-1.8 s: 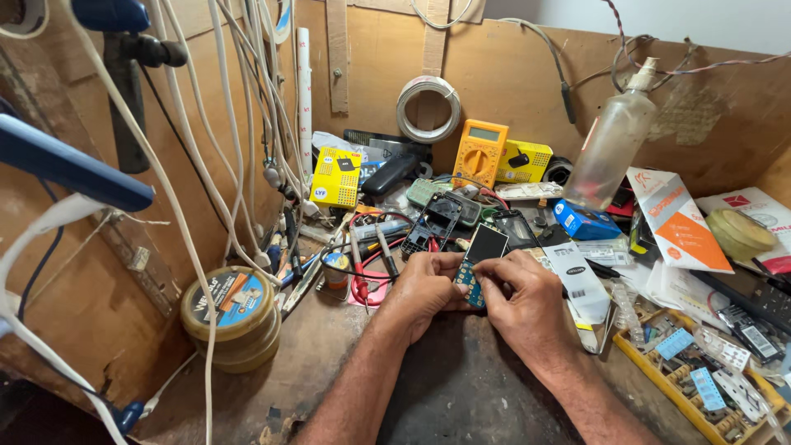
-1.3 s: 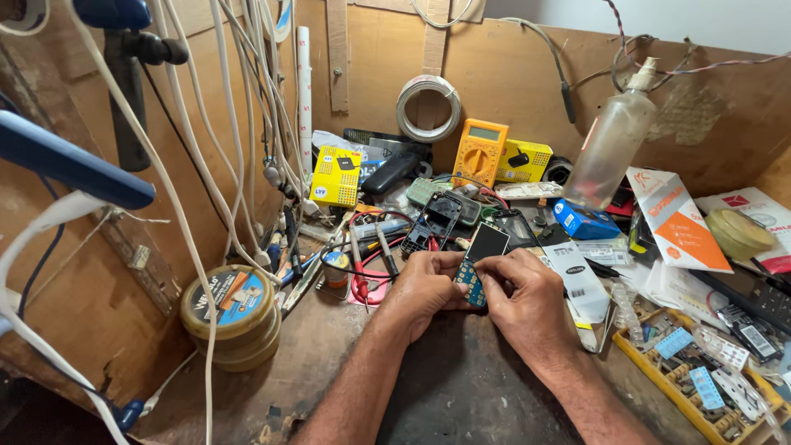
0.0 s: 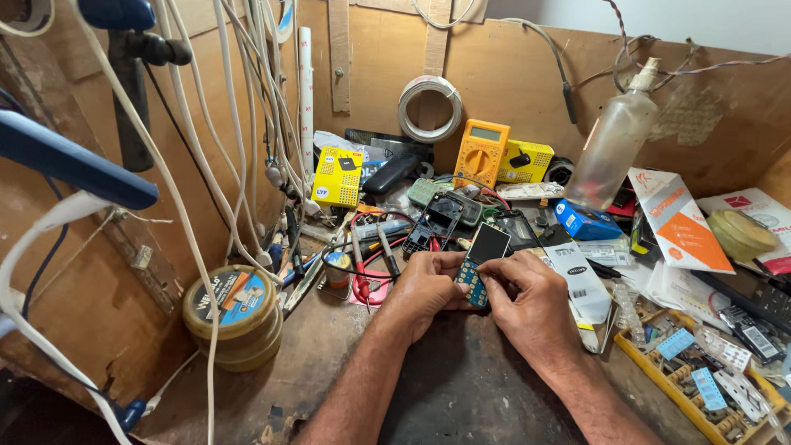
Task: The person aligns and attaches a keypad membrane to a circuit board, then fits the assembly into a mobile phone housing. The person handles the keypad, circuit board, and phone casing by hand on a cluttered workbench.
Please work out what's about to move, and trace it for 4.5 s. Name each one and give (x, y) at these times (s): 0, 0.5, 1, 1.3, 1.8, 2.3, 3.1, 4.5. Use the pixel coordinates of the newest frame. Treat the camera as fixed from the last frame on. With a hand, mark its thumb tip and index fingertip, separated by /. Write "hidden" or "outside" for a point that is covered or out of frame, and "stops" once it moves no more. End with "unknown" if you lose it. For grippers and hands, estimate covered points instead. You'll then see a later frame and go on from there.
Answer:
phone circuit board with screen: (482, 263) (483, 263) (483, 264) (482, 263) (482, 263) (456, 232) (464, 238) (473, 241)
white keypad membrane: hidden hidden hidden hidden hidden hidden (533, 267) (483, 262)
left hand: (468, 288)/(483, 264) (468, 288)/(481, 263) (468, 289)/(483, 265) (470, 286)/(484, 266) (471, 286)/(484, 263) (452, 260)/(456, 232) (464, 261)/(463, 229) (471, 268)/(476, 234)
right hand: (484, 278)/(484, 269) (485, 278)/(484, 271) (484, 276)/(483, 267) (485, 276)/(484, 268) (483, 281)/(480, 272) (495, 279)/(499, 272) (552, 269)/(546, 250) (500, 259)/(498, 258)

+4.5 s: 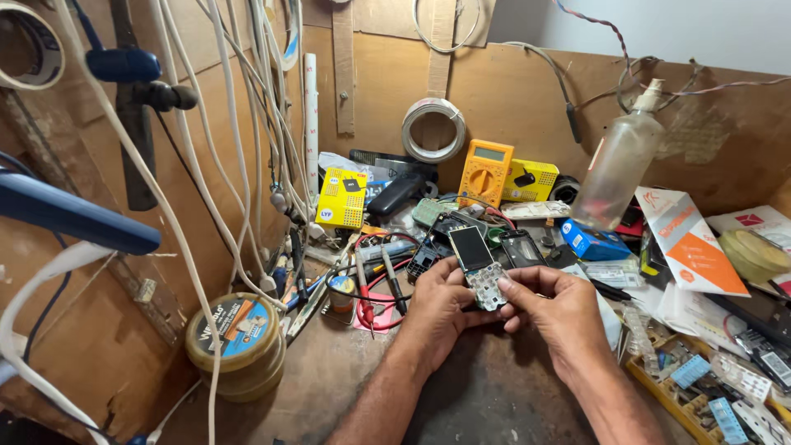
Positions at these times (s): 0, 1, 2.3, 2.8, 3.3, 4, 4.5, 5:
phone circuit board with screen: (477, 265) (477, 263) (476, 265) (476, 266) (477, 267) (476, 262) (484, 262) (494, 258)
left hand: (476, 293)/(481, 258) (479, 290)/(477, 257) (480, 289)/(479, 259) (480, 289)/(480, 259) (481, 289)/(481, 259) (480, 288)/(479, 256) (483, 289)/(486, 256) (489, 283)/(492, 278)

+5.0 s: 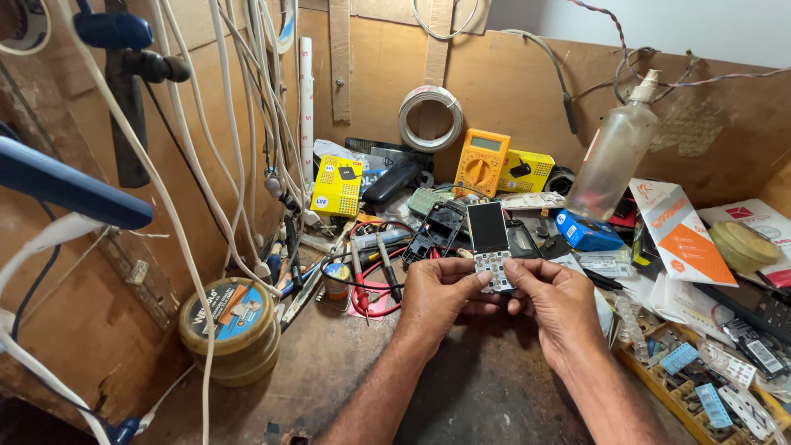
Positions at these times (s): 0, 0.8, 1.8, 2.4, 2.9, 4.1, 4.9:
phone circuit board with screen: (491, 248) (483, 251) (478, 251) (475, 249) (479, 246) (505, 262) (505, 260)
white keypad membrane: (494, 272) (488, 276) (483, 276) (483, 275) (485, 270) (509, 288) (509, 286)
left hand: (486, 273)/(488, 268) (478, 265)/(482, 262) (475, 263)/(480, 265) (468, 261)/(469, 257) (479, 268)/(477, 258) (498, 281)/(496, 279) (498, 285)/(492, 279)
right hand: (510, 266)/(507, 269) (501, 271)/(499, 272) (497, 282)/(493, 272) (501, 278)/(493, 270) (503, 273)/(496, 268) (519, 260)/(516, 259) (519, 259)/(517, 258)

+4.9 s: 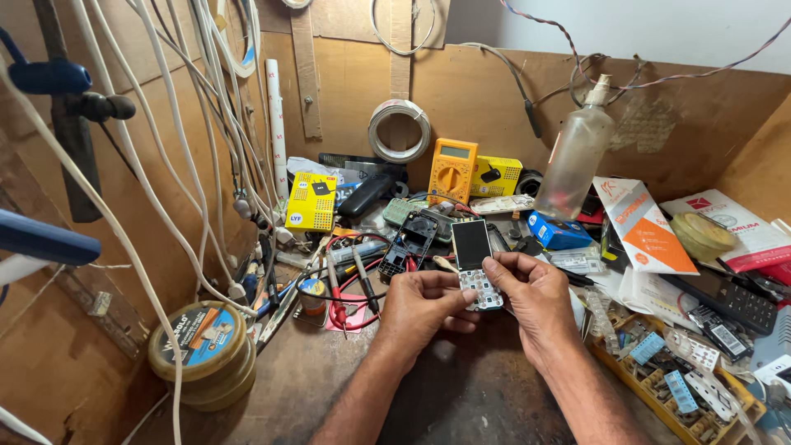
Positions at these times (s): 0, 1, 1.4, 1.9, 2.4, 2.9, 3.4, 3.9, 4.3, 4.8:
phone circuit board with screen: (476, 265) (458, 279) (461, 276) (502, 263) (535, 260) (530, 262) (516, 259) (506, 282) (487, 283) (472, 312)
white keypad membrane: (481, 289) (467, 303) (474, 301) (519, 283) (548, 282) (544, 284) (531, 279) (526, 295) (509, 299) hidden
left hand: (470, 289)/(465, 283) (444, 261)/(448, 270) (445, 269)/(445, 273) (452, 261)/(468, 275) (441, 264)/(446, 256) (429, 253)/(429, 238) (450, 251)/(443, 224) (474, 260)/(468, 246) (449, 272)/(445, 259) (443, 300)/(438, 298)
right hand: (489, 263)/(488, 262) (471, 276)/(467, 273) (452, 289)/(467, 259) (491, 276)/(511, 251) (518, 273)/(546, 249) (512, 276)/(542, 249) (508, 279)/(517, 254) (497, 303)/(506, 259) (499, 289)/(504, 257) (487, 322)/(488, 306)

